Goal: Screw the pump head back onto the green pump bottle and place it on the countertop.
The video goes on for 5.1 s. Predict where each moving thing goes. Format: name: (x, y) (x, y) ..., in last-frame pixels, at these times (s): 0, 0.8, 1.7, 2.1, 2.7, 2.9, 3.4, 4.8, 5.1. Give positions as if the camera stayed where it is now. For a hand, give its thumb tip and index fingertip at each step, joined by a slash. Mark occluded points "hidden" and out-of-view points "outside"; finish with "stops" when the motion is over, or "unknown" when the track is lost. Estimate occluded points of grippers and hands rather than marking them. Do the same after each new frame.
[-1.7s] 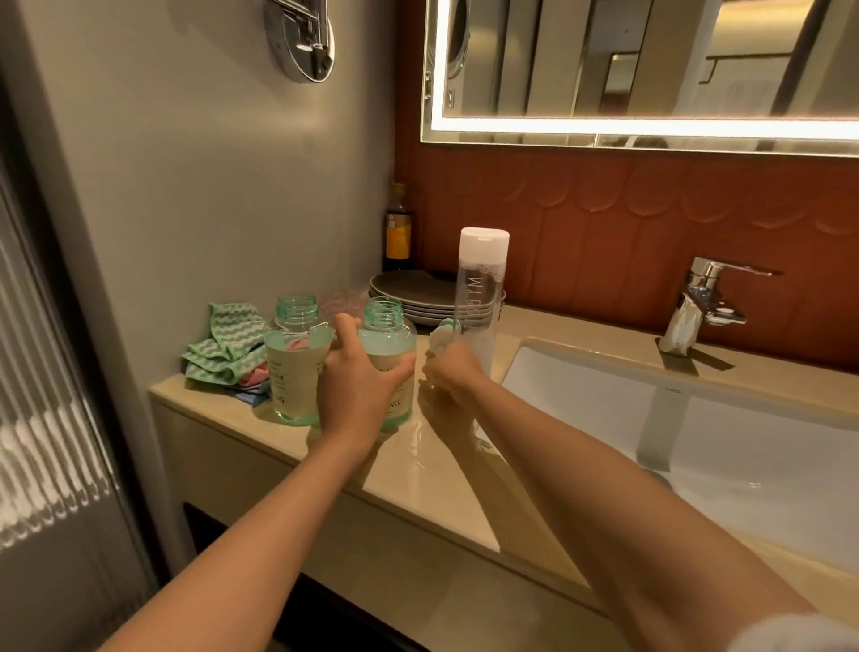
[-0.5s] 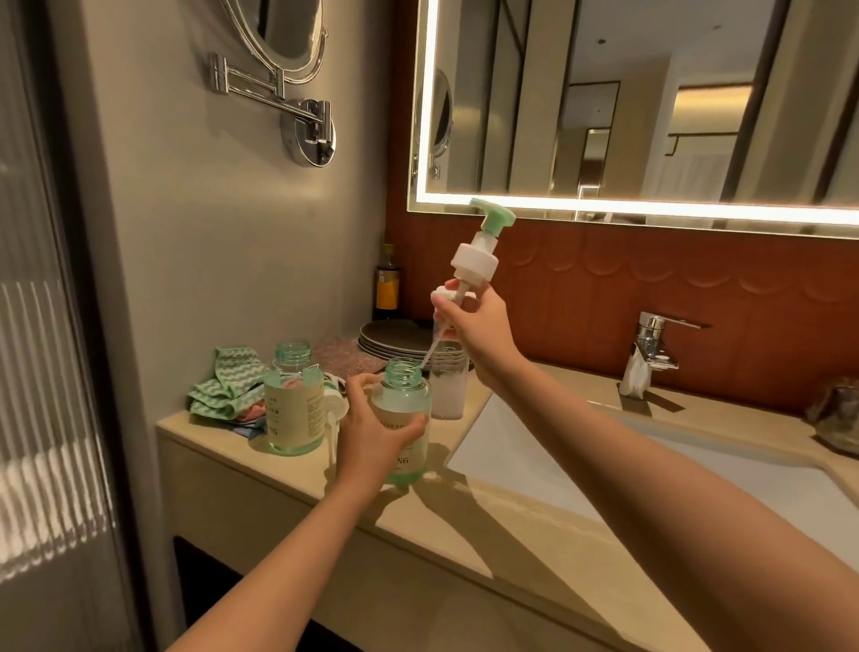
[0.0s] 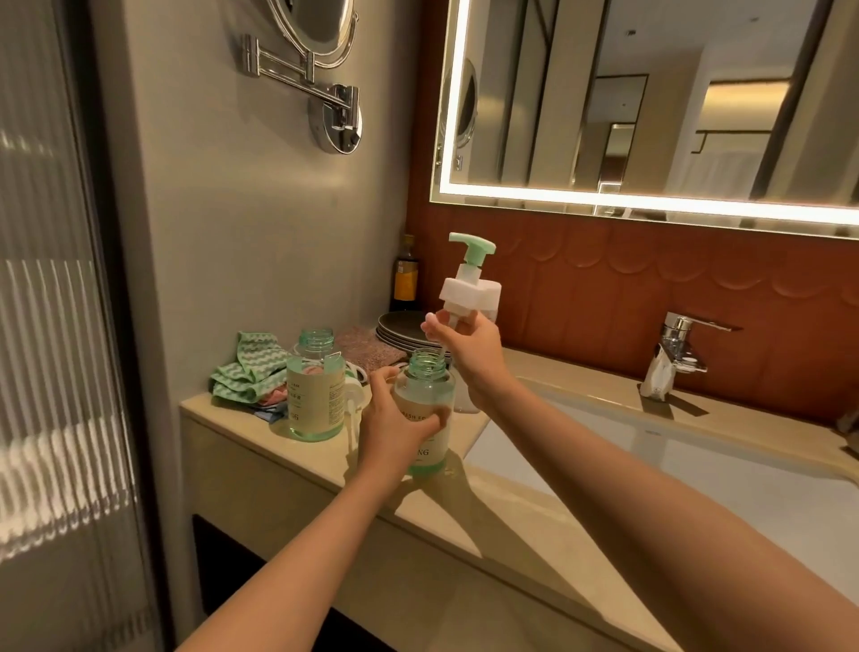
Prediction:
green and white pump head: (464, 286) (446, 326) (430, 348) stops
left hand: (447, 410)/(401, 368) (449, 410)/(405, 368) (443, 418)/(408, 374) stops
right hand: (423, 320)/(434, 317) (406, 342)/(438, 316) (420, 346)/(417, 333) (412, 347)/(420, 332) (416, 348)/(421, 337) (403, 350)/(431, 337) (405, 355)/(436, 342) (409, 350)/(416, 341) (426, 338)/(434, 347)

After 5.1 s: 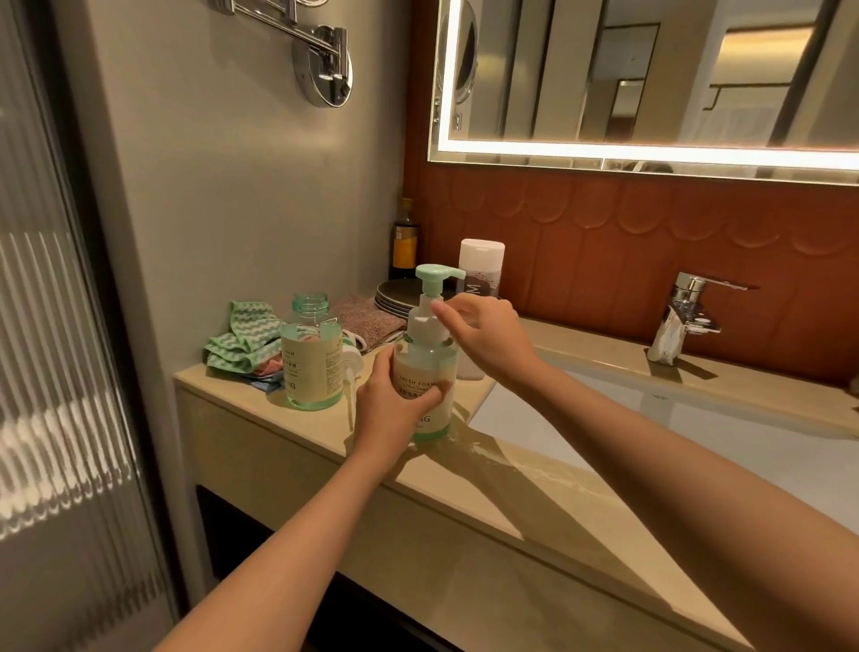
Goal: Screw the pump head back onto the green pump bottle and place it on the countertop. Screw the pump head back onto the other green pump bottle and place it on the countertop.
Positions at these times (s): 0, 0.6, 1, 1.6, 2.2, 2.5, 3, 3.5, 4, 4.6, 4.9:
green pump bottle: (424, 387) (424, 386) (423, 387) (425, 387) (436, 363) stops
green and white pump head: (429, 309) (430, 309) (430, 307) (431, 308) (444, 295) (439, 288) stops
green pump bottle: (311, 356) (311, 356) (311, 356) (311, 356) (311, 356) (311, 356) (300, 363) (295, 365) (349, 379) (378, 386) (379, 385)
green and white pump head: (350, 359) (350, 359) (350, 359) (350, 359) (350, 359) (350, 359) (350, 359) (343, 353) (363, 246) (407, 172) (380, 248)
left hand: (446, 383)/(410, 344) (445, 385)/(407, 344) (449, 382)/(407, 342) (447, 382)/(409, 346) (405, 357)/(373, 327) (322, 333)/(281, 315) (324, 349)/(284, 307) (317, 359)/(280, 315) (371, 371)/(333, 323) (409, 376)/(365, 329) (409, 374)/(361, 326)
right hand: (426, 300)/(435, 310) (409, 308)/(435, 302) (395, 314)/(433, 308) (409, 317)/(418, 298) (416, 310)/(440, 298) (395, 312)/(410, 311) (355, 334)/(374, 329) (329, 353)/(352, 357) (344, 236)/(368, 253) (387, 176)/(415, 167) (363, 257)/(387, 237)

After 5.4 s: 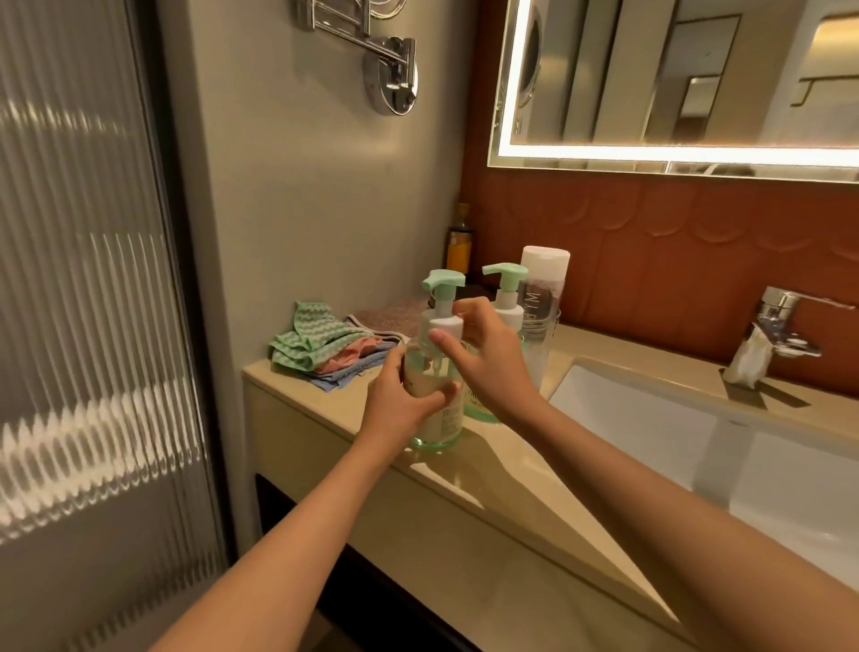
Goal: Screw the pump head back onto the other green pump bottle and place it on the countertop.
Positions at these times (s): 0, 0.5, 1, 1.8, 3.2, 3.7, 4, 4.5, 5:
left hand: (454, 385)/(427, 350) (457, 386)/(423, 344) (464, 383)/(427, 358) (458, 383)/(429, 351) (462, 383)/(431, 349) (457, 384)/(432, 357) (457, 384)/(430, 351) (458, 384)/(429, 348) (473, 376)/(440, 344)
right hand: (427, 330)/(446, 311) (431, 314)/(430, 299) (436, 307)/(432, 310) (433, 314)/(449, 310) (416, 326)/(458, 321) (417, 333)/(462, 321) (418, 332)/(444, 315) (408, 328)/(438, 319) (468, 316)/(480, 308)

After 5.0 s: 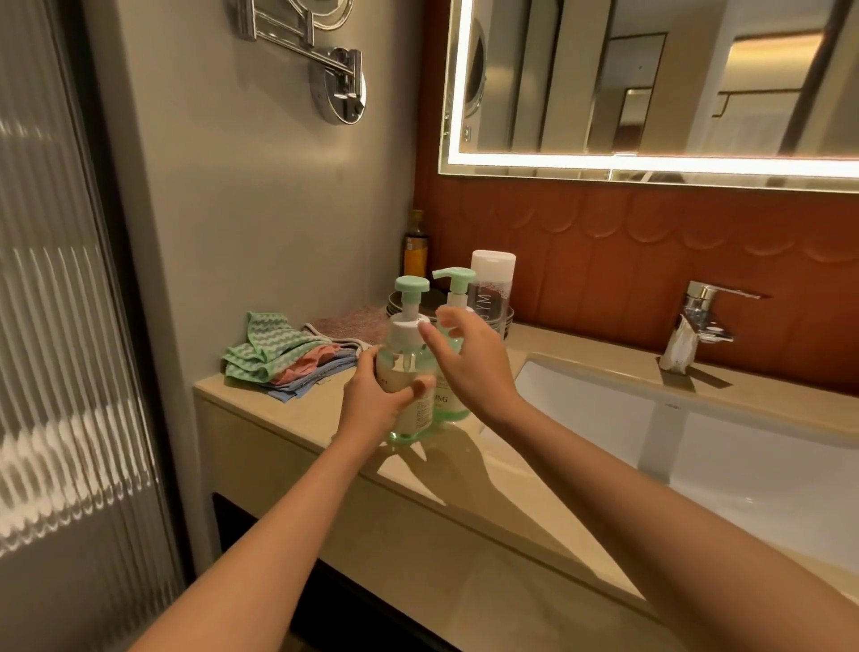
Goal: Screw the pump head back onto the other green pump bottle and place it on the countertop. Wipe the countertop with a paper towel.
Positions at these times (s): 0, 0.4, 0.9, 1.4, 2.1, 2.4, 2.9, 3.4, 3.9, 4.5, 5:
left hand: (429, 376)/(397, 346) (420, 354)/(376, 322) (558, 387)/(541, 367) outside unknown
right hand: (421, 319)/(434, 310) (482, 348)/(490, 338) (604, 383)/(608, 367) outside outside unknown

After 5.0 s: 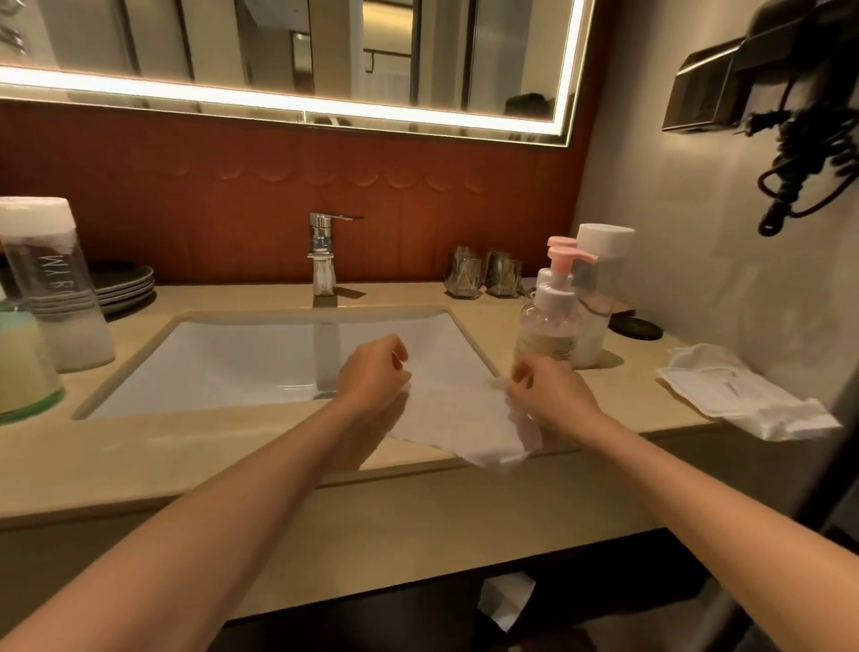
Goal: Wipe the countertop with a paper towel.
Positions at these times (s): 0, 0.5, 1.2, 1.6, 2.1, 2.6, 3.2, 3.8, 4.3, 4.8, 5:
white paper towel: (463, 419) (490, 429) (508, 429) (509, 430) (493, 425) (542, 416) (542, 379) (518, 343) (525, 363) (508, 400) (504, 409)
pink pump bottle: (548, 331) (551, 332) (613, 321) stops
pink pump bottle: (534, 298) (534, 298) (534, 298) (558, 304) (560, 294) stops
left hand: (413, 367)/(409, 355) (469, 400)/(461, 383) (493, 409)/(491, 396) (493, 411)/(492, 395) (462, 396)/(467, 380) (512, 408)/(498, 410) (521, 364)/(513, 369) (506, 327)/(501, 329) (508, 353)/(501, 359) (482, 389)/(487, 391) (493, 382)/(483, 380)
right hand: (508, 384)/(511, 385) (516, 372)/(511, 342) (528, 355)/(517, 328) (530, 335)/(536, 310) (506, 380)/(504, 378) (564, 414)/(570, 425) (554, 377)/(566, 381) (533, 339)/(540, 343) (538, 363)/(552, 372) (513, 407)/(530, 414) (503, 416)/(522, 421)

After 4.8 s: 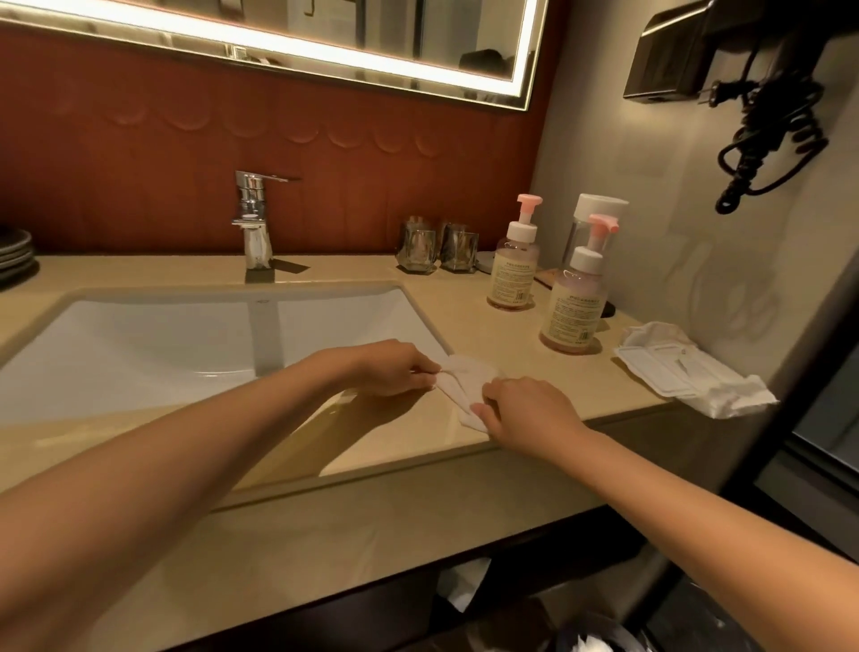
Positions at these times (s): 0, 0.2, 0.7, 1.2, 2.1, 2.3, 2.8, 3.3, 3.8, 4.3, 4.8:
white paper towel: (464, 387) (461, 398) (466, 419) (320, 444) (54, 498) (56, 497) outside outside outside outside outside
left hand: (436, 377)/(441, 377) (448, 370)/(438, 366) (460, 426)/(427, 398) (305, 459)/(293, 422) outside/(9, 438) outside outside outside outside outside outside
right hand: (470, 396)/(488, 402) (460, 407)/(480, 411) (469, 425)/(445, 379) (320, 455)/(315, 400) (56, 411)/(57, 395) (36, 418)/(25, 407) outside outside outside outside outside

